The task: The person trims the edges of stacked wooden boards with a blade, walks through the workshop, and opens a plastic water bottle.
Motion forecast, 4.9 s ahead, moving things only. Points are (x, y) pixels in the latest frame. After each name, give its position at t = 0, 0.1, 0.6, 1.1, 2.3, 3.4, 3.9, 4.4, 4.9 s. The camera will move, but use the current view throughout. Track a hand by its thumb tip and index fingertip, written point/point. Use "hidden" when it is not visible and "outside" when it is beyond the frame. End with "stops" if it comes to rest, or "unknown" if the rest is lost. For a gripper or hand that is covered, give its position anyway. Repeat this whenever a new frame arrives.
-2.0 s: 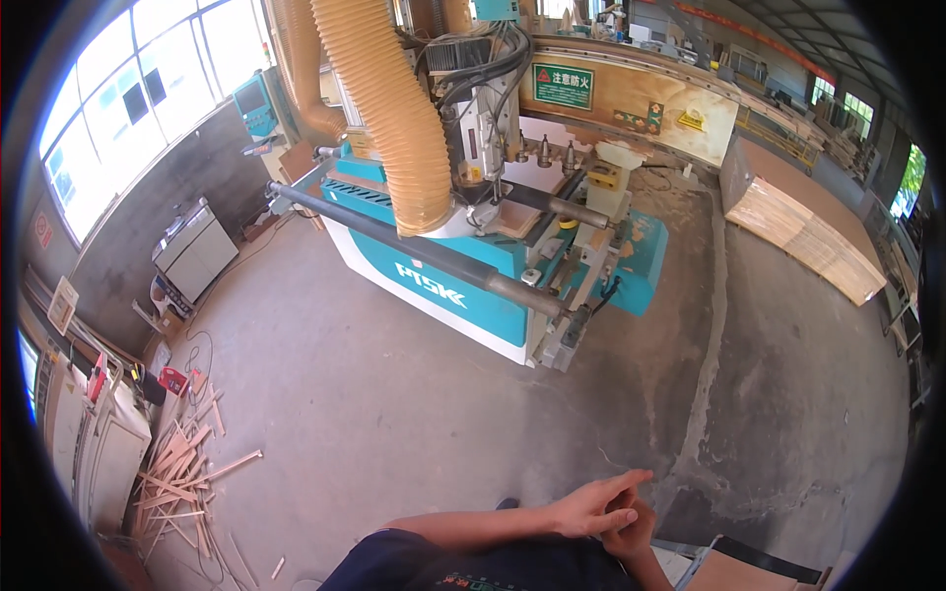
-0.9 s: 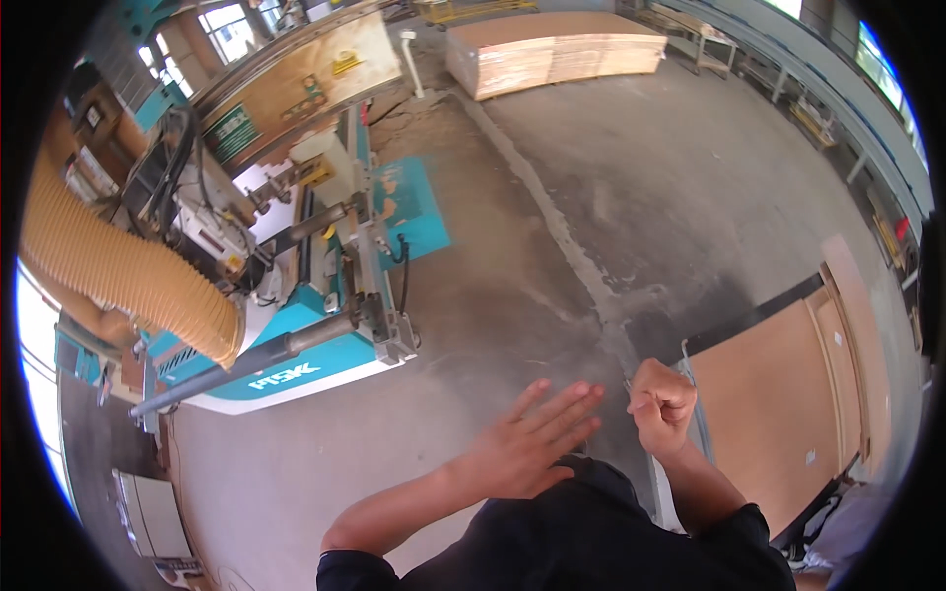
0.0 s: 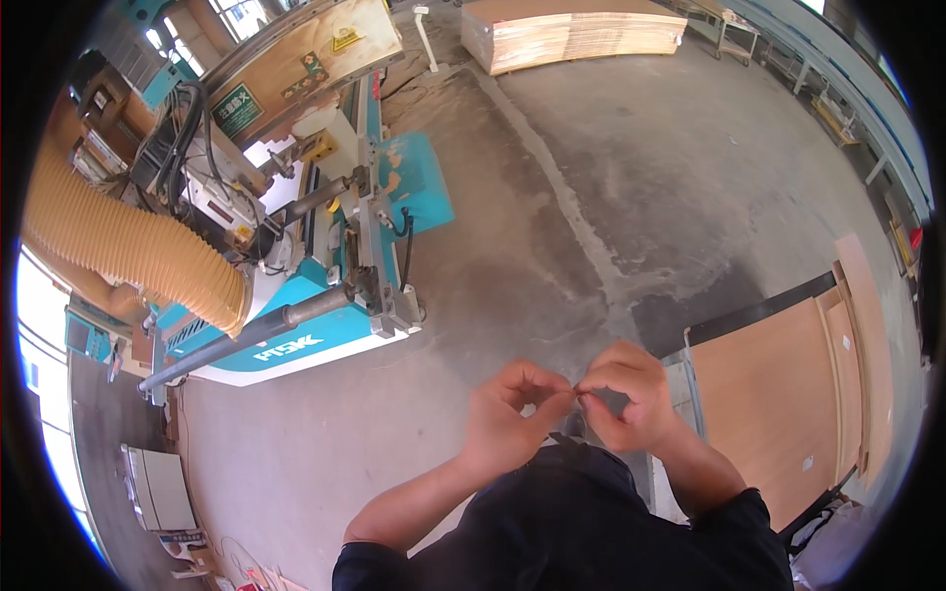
left hand: (563, 396)/(553, 386) (561, 400)/(556, 396) (556, 427)/(559, 414) (517, 453)/(526, 427) outside/(676, 588) outside outside outside outside
right hand: (591, 396)/(591, 393) (590, 397)/(588, 395) (584, 407)/(587, 409) (578, 433)/(575, 433) outside outside outside outside outside

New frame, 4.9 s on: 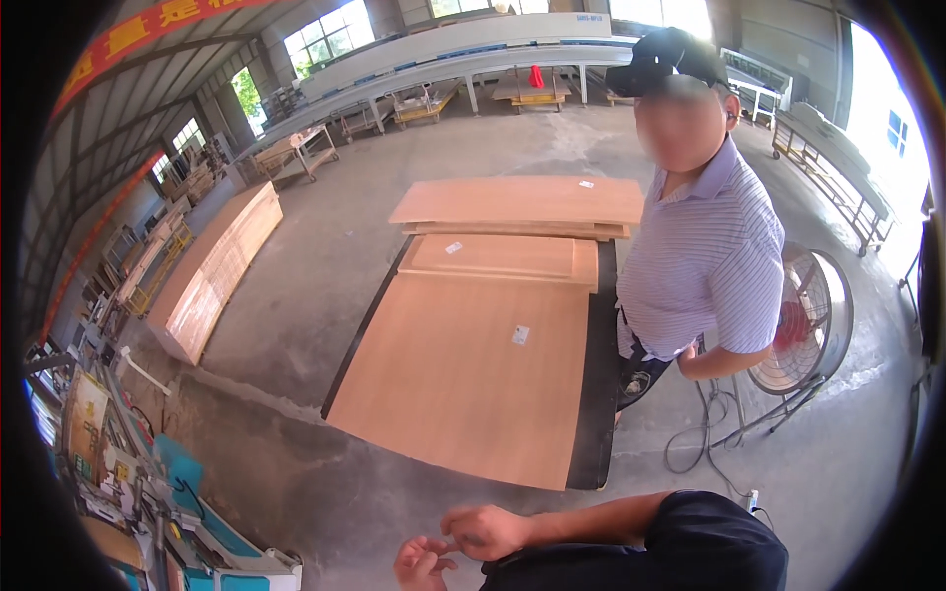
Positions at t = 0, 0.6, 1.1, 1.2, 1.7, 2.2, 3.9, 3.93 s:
left hand: (431, 553)/(431, 541) (420, 557)/(419, 541) (389, 539)/(390, 525) (382, 539)/(384, 527) (378, 550)/(382, 527) (390, 547)/(379, 528) (463, 558)/(431, 530) (462, 557)/(429, 530)
right hand: (468, 544)/(463, 543) (460, 544)/(455, 543) (430, 505)/(431, 502) (428, 508)/(429, 506) (406, 504)/(393, 504) (413, 531)/(399, 532) (462, 563)/(455, 557) (463, 563)/(456, 556)

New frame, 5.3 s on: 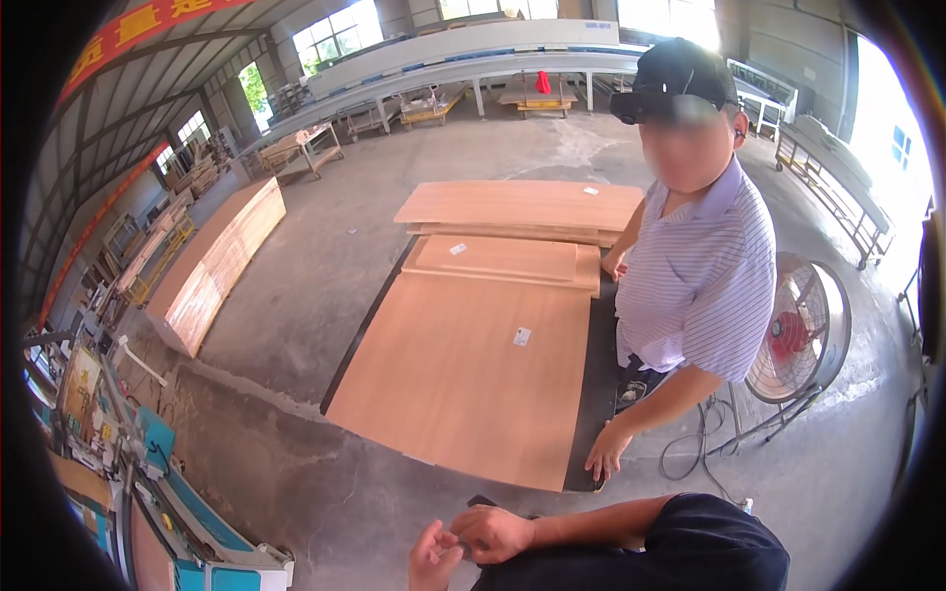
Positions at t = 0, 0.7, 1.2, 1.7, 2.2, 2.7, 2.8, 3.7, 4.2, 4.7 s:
left hand: (460, 548)/(445, 521) (460, 547)/(437, 522) (469, 549)/(435, 522) (469, 551)/(434, 527) (463, 561)/(435, 537) (427, 537)/(422, 519) (419, 534)/(417, 518) (424, 525)/(417, 517) (425, 545)/(419, 530) (436, 539)/(436, 527)
right hand: (477, 549)/(480, 546) (474, 554)/(469, 552) (477, 560)/(464, 555) (468, 563)/(460, 558) (469, 558)/(469, 551) (468, 529)/(464, 533) (466, 529)/(460, 534) (437, 519)/(428, 518) (435, 541)/(425, 539) (450, 533)/(455, 531)

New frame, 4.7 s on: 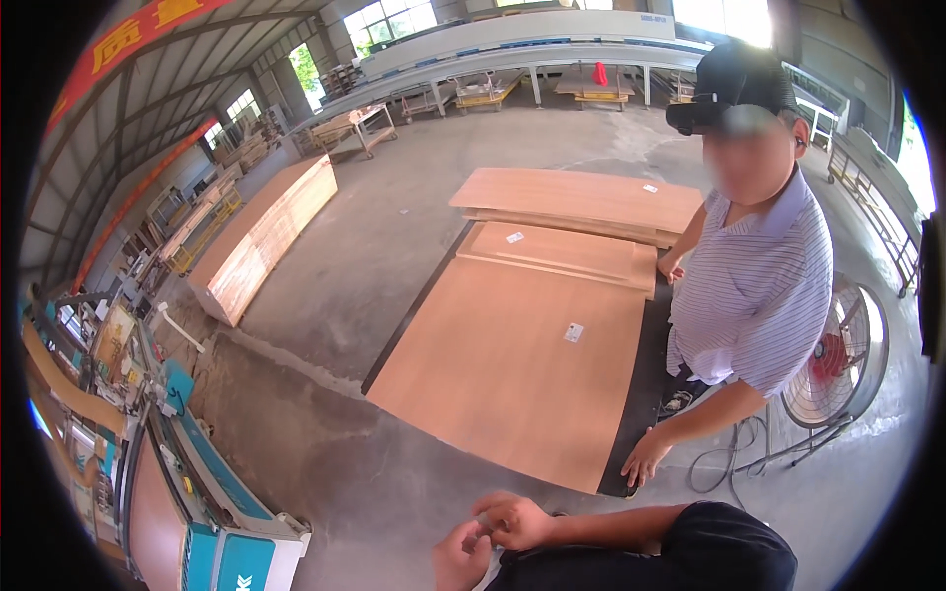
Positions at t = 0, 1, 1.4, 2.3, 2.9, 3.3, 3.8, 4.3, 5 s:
right hand: (494, 532)/(499, 530) (499, 537)/(486, 524) (524, 537)/(505, 525) (516, 549)/(501, 539) (515, 551)/(500, 542) (529, 539)/(521, 530) (543, 539)/(541, 536) (536, 550)/(536, 549) (537, 553)/(537, 550)

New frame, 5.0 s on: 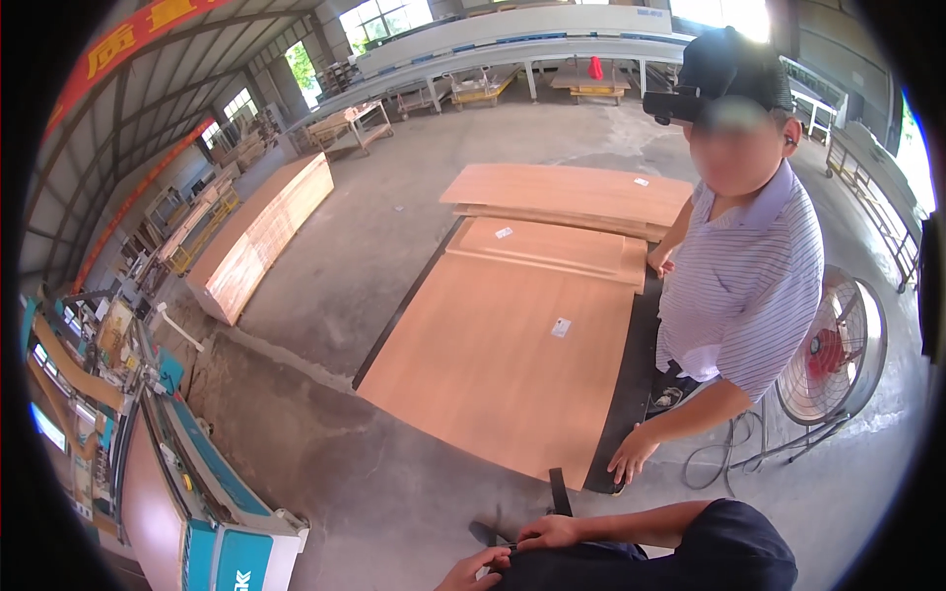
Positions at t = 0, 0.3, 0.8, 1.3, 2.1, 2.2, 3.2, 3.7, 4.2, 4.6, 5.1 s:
left hand: (498, 576)/(506, 553) (498, 577)/(505, 561) (484, 582)/(488, 574) (472, 587)/(473, 575) outside outside (405, 556)/(414, 550) (375, 530)/(385, 526) (358, 520)/(368, 517) (333, 538)/(341, 533) (303, 493)/(310, 490)
right hand: (519, 549)/(520, 547) (518, 551)/(518, 547) (506, 572)/(499, 572) (514, 579)/(511, 573) (511, 583)/(510, 575) (520, 575)/(521, 570) (410, 568)/(422, 565) (358, 543)/(373, 542) (339, 515)/(346, 522) (275, 447)/(278, 466) (228, 392)/(234, 417)

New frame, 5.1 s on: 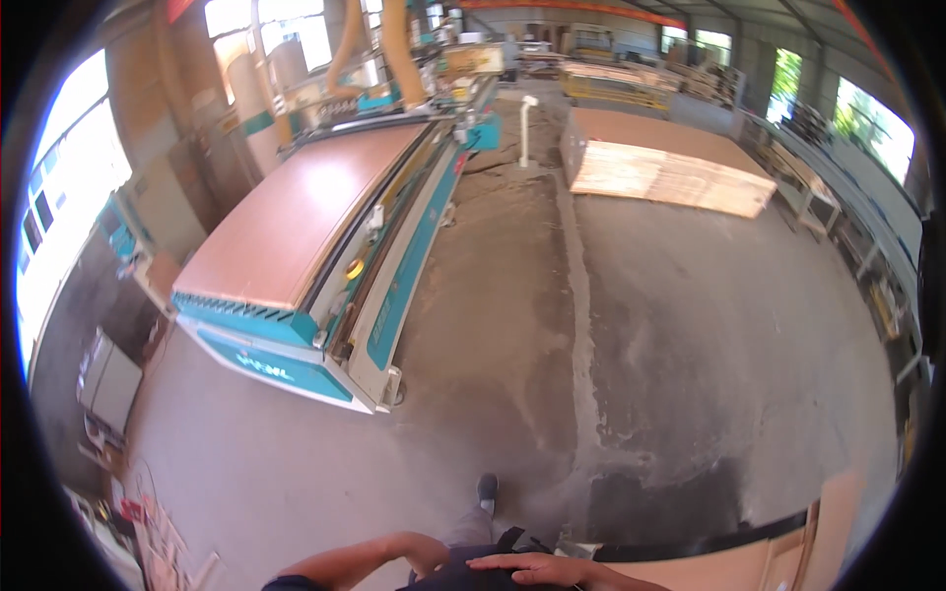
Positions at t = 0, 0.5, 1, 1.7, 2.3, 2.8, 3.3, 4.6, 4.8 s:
left hand: (426, 575)/(435, 571) (461, 463)/(474, 457) (491, 376)/(496, 374) (520, 270)/(528, 269) (504, 207)/(511, 209) (515, 172)/(520, 176) (529, 149)/(530, 155) (556, 118)/(556, 122) (551, 101)/(552, 104)
right hand: (525, 584)/(482, 570) (524, 296)/(489, 324) (567, 120)/(533, 128) (536, 84)/(526, 89) (543, 144)/(540, 147) (556, 164)/(556, 171) (578, 193)/(579, 197) (609, 125)/(608, 129) (607, 101)/(605, 104)

